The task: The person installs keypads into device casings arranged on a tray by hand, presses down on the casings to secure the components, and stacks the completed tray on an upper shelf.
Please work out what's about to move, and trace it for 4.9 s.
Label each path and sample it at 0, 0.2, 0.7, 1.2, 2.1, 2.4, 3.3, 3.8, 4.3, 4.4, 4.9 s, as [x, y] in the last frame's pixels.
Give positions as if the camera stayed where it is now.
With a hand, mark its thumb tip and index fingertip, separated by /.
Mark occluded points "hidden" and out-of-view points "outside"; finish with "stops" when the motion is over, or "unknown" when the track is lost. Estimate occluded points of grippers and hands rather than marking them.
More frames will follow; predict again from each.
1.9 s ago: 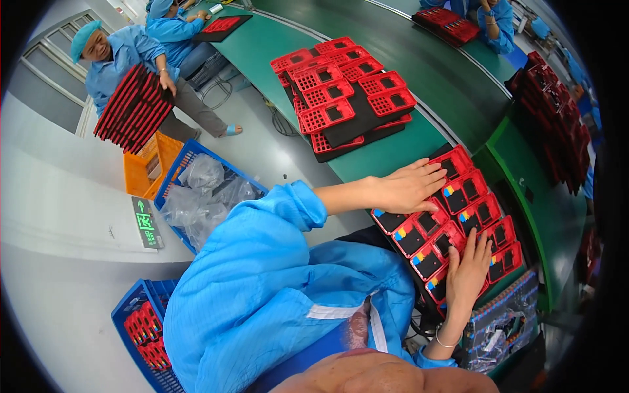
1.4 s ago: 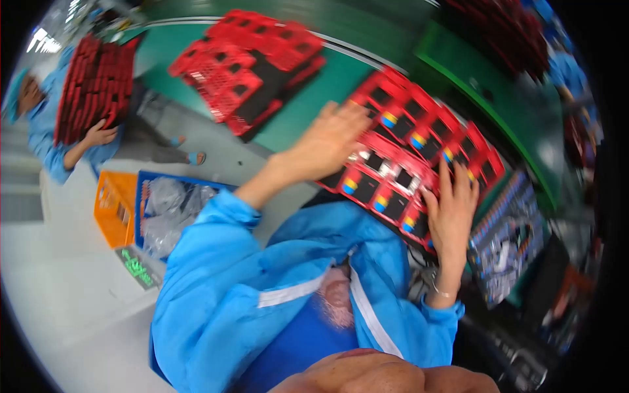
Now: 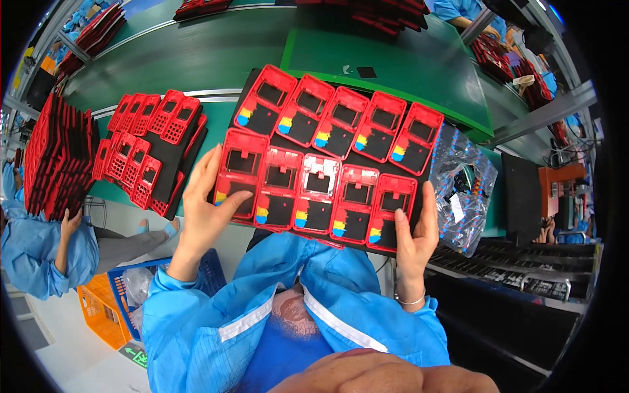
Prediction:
black tray of red casings with keypads: [326, 162] [343, 125] outside outside outside outside hidden hidden hidden hidden hidden
stack of black keypads: hidden hidden hidden hidden hidden hidden [463, 174] [463, 174] [459, 179] [458, 181] [473, 184]
left hand: [245, 195]/[221, 146] [244, 144]/[218, 90] outside outside outside outside [212, 144]/[223, 130] [213, 171]/[224, 154] [216, 178]/[214, 156] [220, 177]/[215, 156] [238, 178]/[236, 156]
right hand: [399, 211]/[425, 183] [432, 177]/[455, 147] [435, 4]/outside outside [450, 18]/[433, 7] [445, 18]/[431, 11] [445, 190]/[446, 177] [401, 206]/[410, 193] [456, 183]/[458, 168] [457, 185]/[458, 168] [477, 174]/[484, 155]

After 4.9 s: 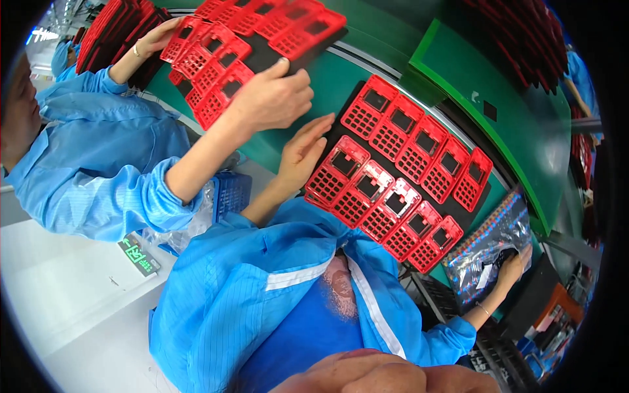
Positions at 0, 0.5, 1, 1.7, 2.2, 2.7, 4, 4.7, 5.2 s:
stack of black keypads: [507, 258] [511, 258] [485, 270] [404, 212] [402, 219] [400, 218] [392, 210] [392, 208] [383, 198]
black keypad with colored keys: hidden hidden hidden hidden [477, 186] [462, 193] hidden [464, 194] [464, 194]
left hand: [321, 142]/[330, 120] [321, 142]/[334, 126] [366, 192]/[386, 168] [393, 196]/[408, 196] [397, 203]/[410, 204] [392, 204]/[407, 206] [385, 201]/[398, 196] [384, 206]/[398, 192] [376, 190]/[387, 184]
right hand: [516, 252]/[530, 241] [516, 254]/[531, 245] [468, 281]/[489, 264] [400, 226]/[417, 204] [477, 199]/[483, 191] [454, 204]/[460, 195] [440, 186]/[446, 175] [409, 211]/[416, 195] [425, 174]/[428, 163]

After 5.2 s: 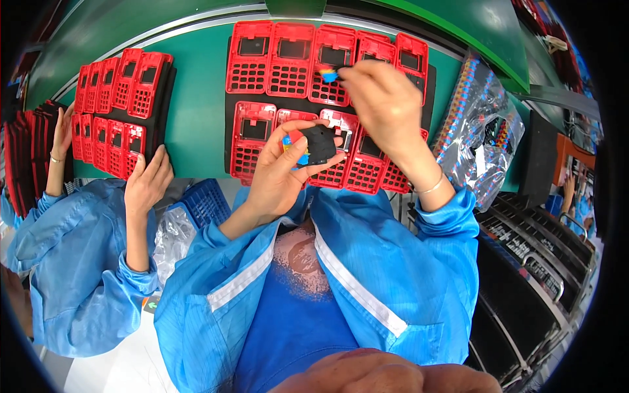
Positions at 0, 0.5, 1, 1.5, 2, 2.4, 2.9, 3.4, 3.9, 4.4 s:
stack of black keypads: [313, 145] [311, 147] [300, 147] [289, 151] [286, 151] [282, 149] [274, 149] [247, 150] [244, 150] [253, 167]
black keypad with colored keys: hidden hidden [311, 131] [285, 82] [285, 81] [283, 81] [289, 78] stops
left hand: [302, 139]/[311, 124] [300, 142]/[310, 126] [296, 143]/[305, 122] [277, 150]/[288, 122] [275, 150]/[287, 123] [264, 146]/[278, 114] [249, 142]/[264, 113] [227, 143]/[240, 114] [224, 144]/[235, 114] [259, 172]/[210, 116]
right hand: [350, 89]/[345, 77] [337, 112]/[325, 90] [318, 136]/[310, 113] [293, 78]/[294, 66] [299, 84]/[285, 70] [303, 102]/[280, 88] [284, 141]/[269, 128] [258, 88]/[245, 74] [249, 103]/[246, 89] [255, 163]/[246, 148]

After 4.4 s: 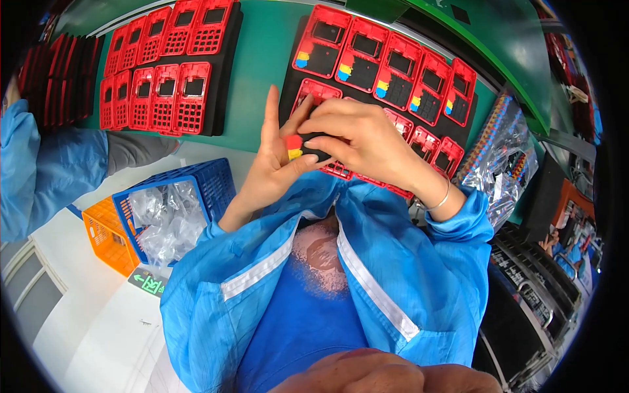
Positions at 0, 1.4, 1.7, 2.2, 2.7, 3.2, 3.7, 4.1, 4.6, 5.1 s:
stack of black keypads: hidden [506, 156] [506, 155] [509, 165] [511, 157] [518, 165] [384, 189] [333, 197] [321, 188] [320, 188]
black keypad with colored keys: hidden hidden hidden hidden hidden hidden hidden [342, 187] [339, 160] [341, 153]
left hand: [314, 154]/[272, 86] [280, 149]/[305, 131] [291, 157]/[309, 132] [297, 157]/[312, 135] [312, 164]/[332, 146] [324, 172]/[345, 160] [372, 189]/[385, 156] [318, 184]/[332, 171] [313, 182]/[324, 169] [314, 180]/[325, 166]
right hand: [314, 143]/[308, 127] [504, 157]/[513, 147] [506, 153]/[510, 147] [511, 170]/[516, 159] [509, 158]/[517, 147] [515, 166]/[525, 159] [382, 203]/[392, 177] [350, 202]/[351, 186] [347, 182]/[342, 159] [335, 180]/[336, 158]

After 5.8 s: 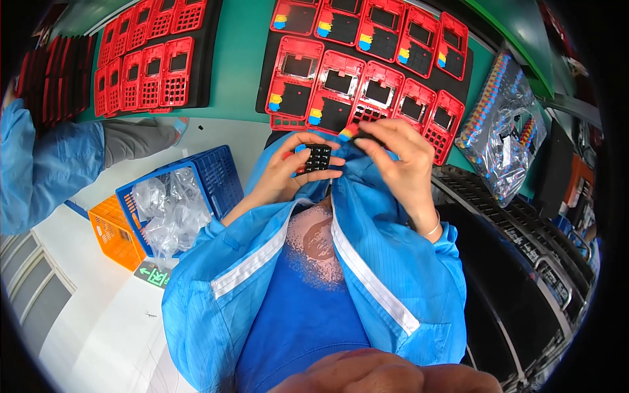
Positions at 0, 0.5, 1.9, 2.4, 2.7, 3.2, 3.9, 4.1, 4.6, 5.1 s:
stack of black keypads: [313, 158] [327, 160] [331, 165] [400, 177] [440, 150] stops
black keypad with colored keys: [360, 136] [367, 127] [374, 124] stops
left hand: [309, 152]/[320, 139] [320, 150]/[336, 143] [335, 164]/[350, 140] [389, 194]/[399, 134] [392, 156]/[417, 138] [390, 152]/[413, 132] [388, 153]/[412, 133] [397, 151]/[423, 129] [453, 78]/[462, 57] [449, 81]/[456, 62]
right hand: [362, 144]/[362, 126] [374, 125]/[377, 110] [395, 155]/[400, 140] [394, 183]/[402, 163] [437, 156]/[446, 140] [416, 160]/[439, 132] [414, 165]/[431, 141] [418, 163]/[433, 142] [418, 167]/[429, 149] [422, 167]/[429, 140]

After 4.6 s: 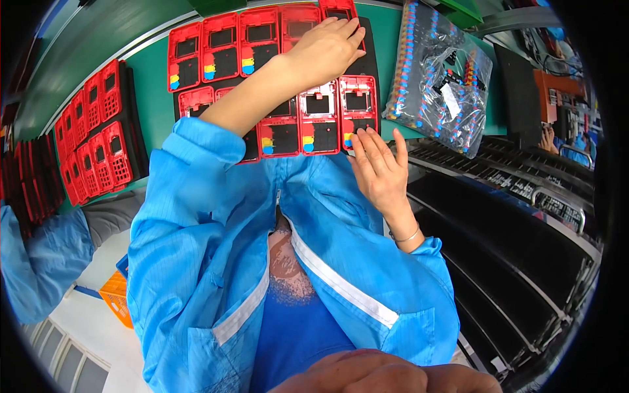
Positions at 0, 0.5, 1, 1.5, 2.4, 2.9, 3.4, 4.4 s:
left hand: [359, 54]/[360, 29] [356, 60]/[356, 37] [343, 69]/[346, 43] [298, 83]/[302, 56] [285, 94]/[292, 59] [264, 95]/[266, 61] [267, 84]/[270, 52] [263, 80]/[268, 50]
right hand: [356, 157]/[357, 135] [361, 156]/[356, 127] [366, 100]/[366, 71] [347, 49]/[348, 37] [318, 75]/[321, 65] [285, 77]/[281, 60] [289, 73]/[283, 54] [289, 68]/[283, 48]

